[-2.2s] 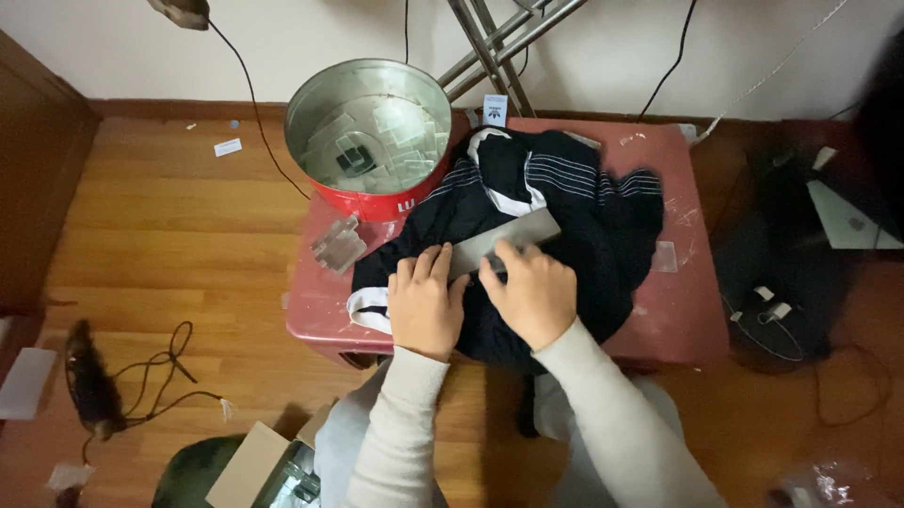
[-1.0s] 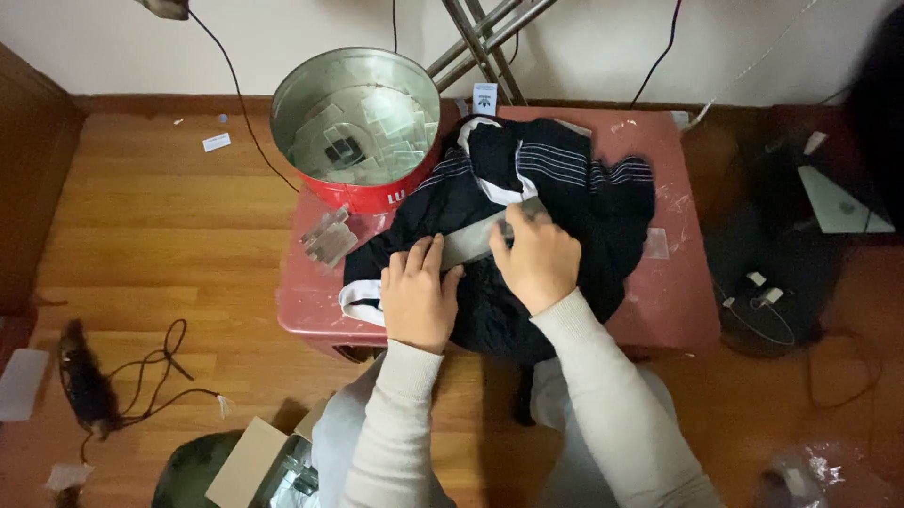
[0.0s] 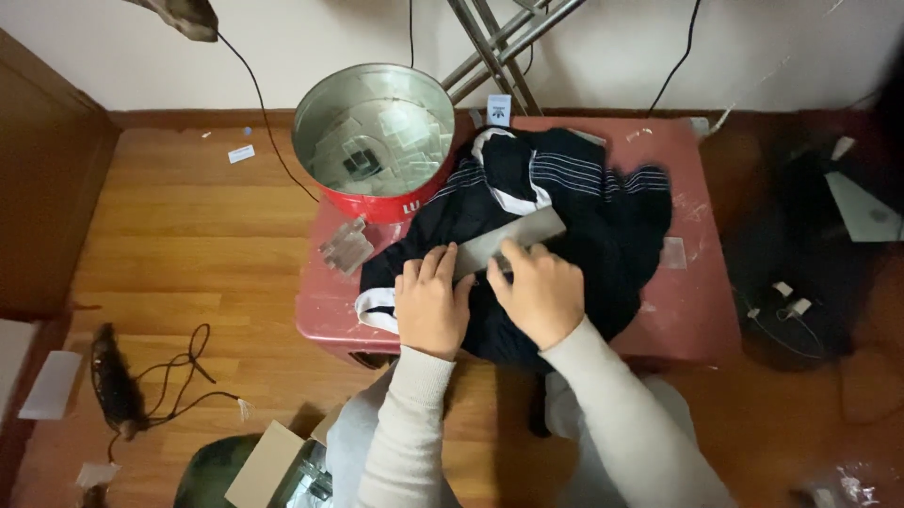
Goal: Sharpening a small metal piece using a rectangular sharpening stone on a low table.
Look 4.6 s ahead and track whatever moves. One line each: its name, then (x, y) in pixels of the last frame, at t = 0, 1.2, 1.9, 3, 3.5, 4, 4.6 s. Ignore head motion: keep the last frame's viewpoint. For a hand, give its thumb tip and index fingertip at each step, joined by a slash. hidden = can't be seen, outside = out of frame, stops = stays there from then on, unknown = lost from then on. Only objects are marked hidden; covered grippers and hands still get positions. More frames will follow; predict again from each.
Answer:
small translucent square piece: (503, 262) (515, 239) (499, 258) (513, 245) (519, 234) (506, 257) (510, 252)
right hand: (491, 266)/(508, 257) (504, 243)/(520, 233) (486, 259)/(501, 253) (504, 243)/(517, 239) (510, 237)/(526, 229) (492, 259)/(507, 257) (498, 252)/(514, 246)

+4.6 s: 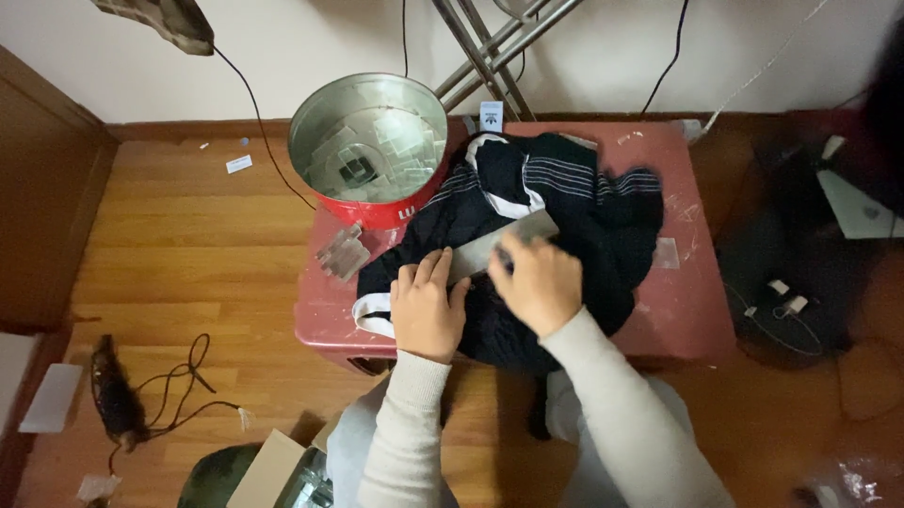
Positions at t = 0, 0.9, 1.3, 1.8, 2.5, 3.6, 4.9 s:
small translucent square piece: (504, 257) (516, 239) (494, 265) (509, 246) (502, 256) (498, 261) (497, 261)
right hand: (492, 256)/(508, 251) (509, 237)/(524, 229) (482, 266)/(499, 255) (499, 249)/(513, 243) (493, 255)/(506, 248) (490, 263)/(504, 257) (490, 263)/(505, 256)

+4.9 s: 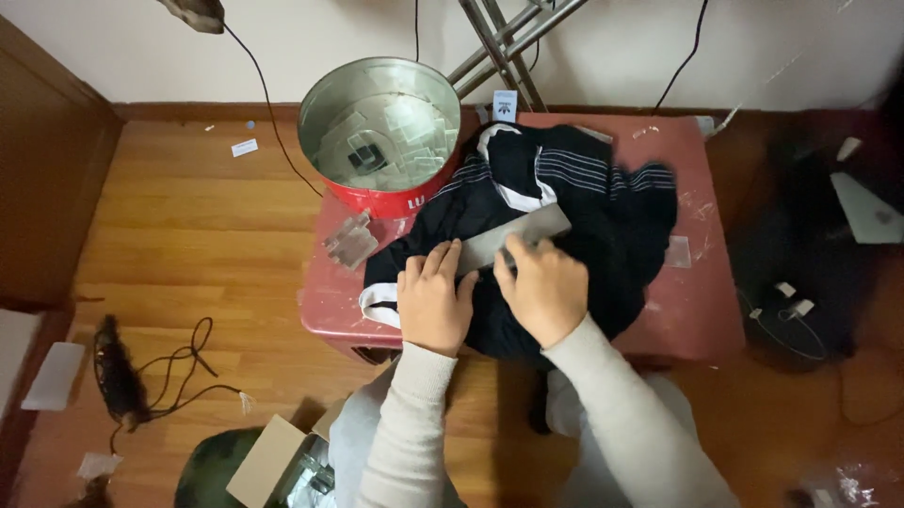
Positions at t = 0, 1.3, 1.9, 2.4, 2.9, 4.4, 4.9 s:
small translucent square piece: (507, 255) (556, 217) (505, 256) (489, 271) (496, 258) (495, 256) (508, 253)
left hand: (477, 275)/(457, 243) (476, 261)/(463, 237) (489, 269)/(484, 251) (477, 259)/(476, 246) (504, 275)/(493, 254) (473, 263)/(480, 246) (468, 255)/(472, 256)
right hand: (499, 256)/(515, 250) (574, 208)/(540, 216) (513, 243)/(492, 263) (498, 250)/(494, 284) (511, 240)/(509, 279) (478, 275)/(508, 235) (488, 264)/(518, 225)

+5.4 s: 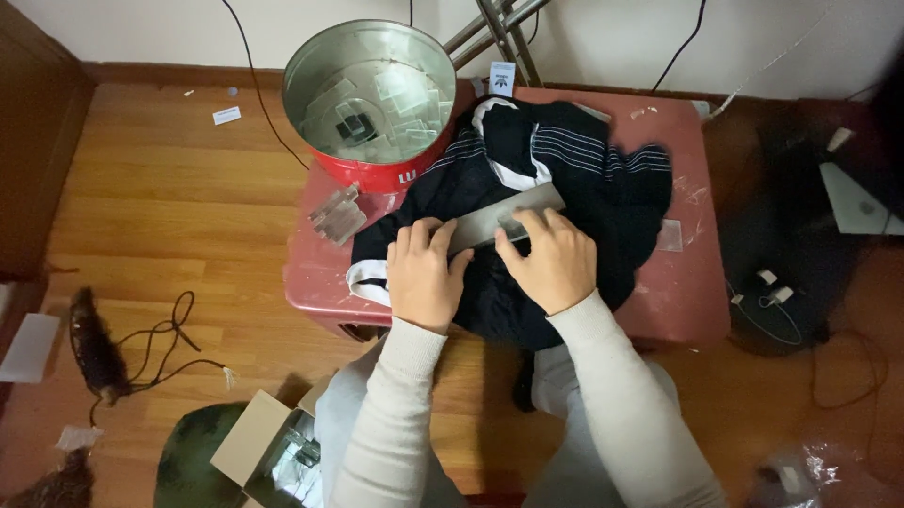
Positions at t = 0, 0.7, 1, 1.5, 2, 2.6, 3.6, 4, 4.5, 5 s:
small translucent square piece: (513, 229) (508, 235) (508, 232) (503, 235) (507, 229) (502, 237) (507, 225) (496, 241) (494, 239) (501, 232)
right hand: (498, 235)/(517, 217) (489, 238)/(508, 231) (494, 232)/(513, 227) (492, 236)/(510, 233) (494, 229)/(511, 225) (490, 237)/(506, 232) (499, 223)/(514, 216) (484, 245)/(502, 239) (485, 241)/(502, 234) (490, 232)/(502, 227)

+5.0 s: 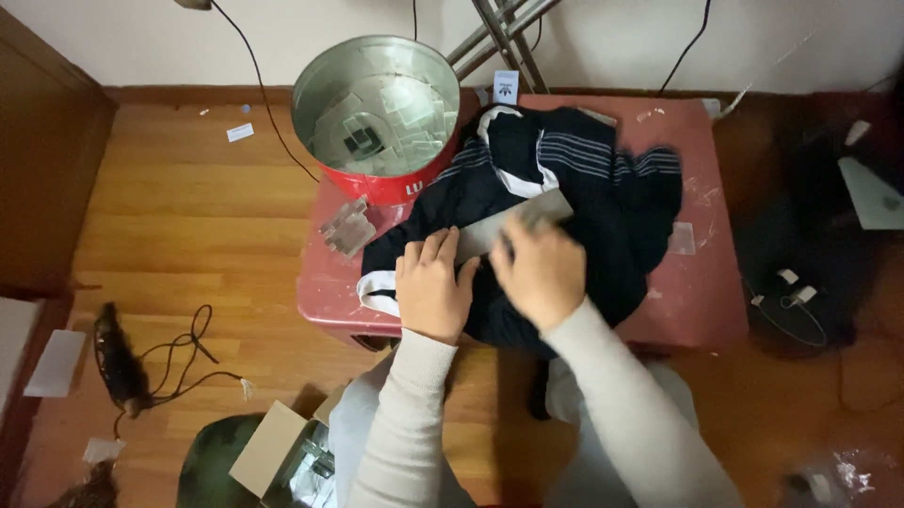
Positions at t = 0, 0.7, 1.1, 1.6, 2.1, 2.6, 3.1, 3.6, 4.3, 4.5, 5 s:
small translucent square piece: (506, 240) (517, 230) (519, 231) (526, 223) (522, 228) (512, 241) (504, 247) (511, 236) (521, 229) (511, 242) (517, 237)
right hand: (495, 240)/(507, 234) (510, 231)/(527, 224) (514, 228)/(528, 225) (519, 221)/(533, 211) (514, 229)/(528, 221) (499, 243)/(515, 232) (494, 247)/(509, 240) (506, 234)/(515, 231) (514, 228)/(529, 220) (505, 243)/(519, 233) (512, 235)/(524, 231)

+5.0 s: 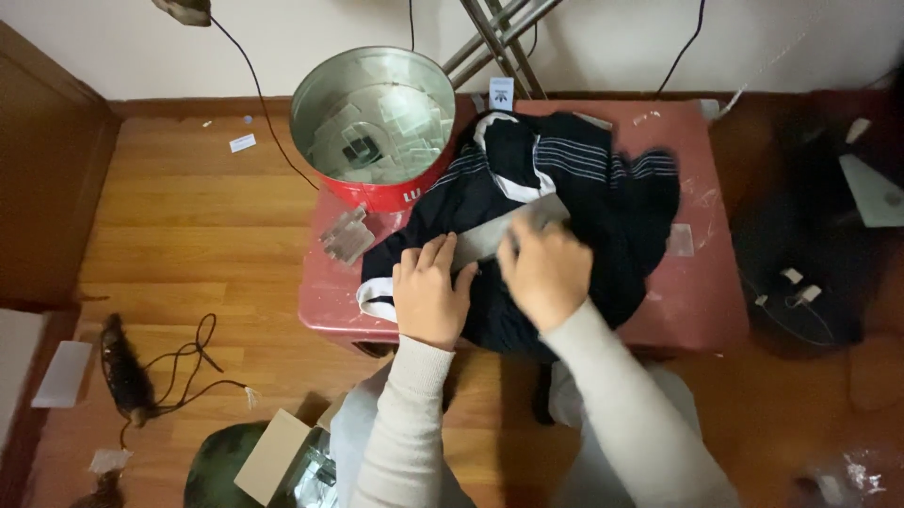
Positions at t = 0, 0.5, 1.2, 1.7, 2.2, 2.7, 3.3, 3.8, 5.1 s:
small translucent square piece: (513, 240) (525, 216) (488, 256) (515, 230) (521, 220) (516, 225) (512, 233) (521, 221) (517, 237)
right hand: (508, 238)/(519, 234) (523, 213)/(534, 206) (480, 258)/(493, 247) (509, 231)/(521, 222) (515, 219)/(527, 205) (508, 224)/(523, 221) (502, 234)/(521, 229) (514, 219)/(530, 215) (504, 240)/(525, 238)

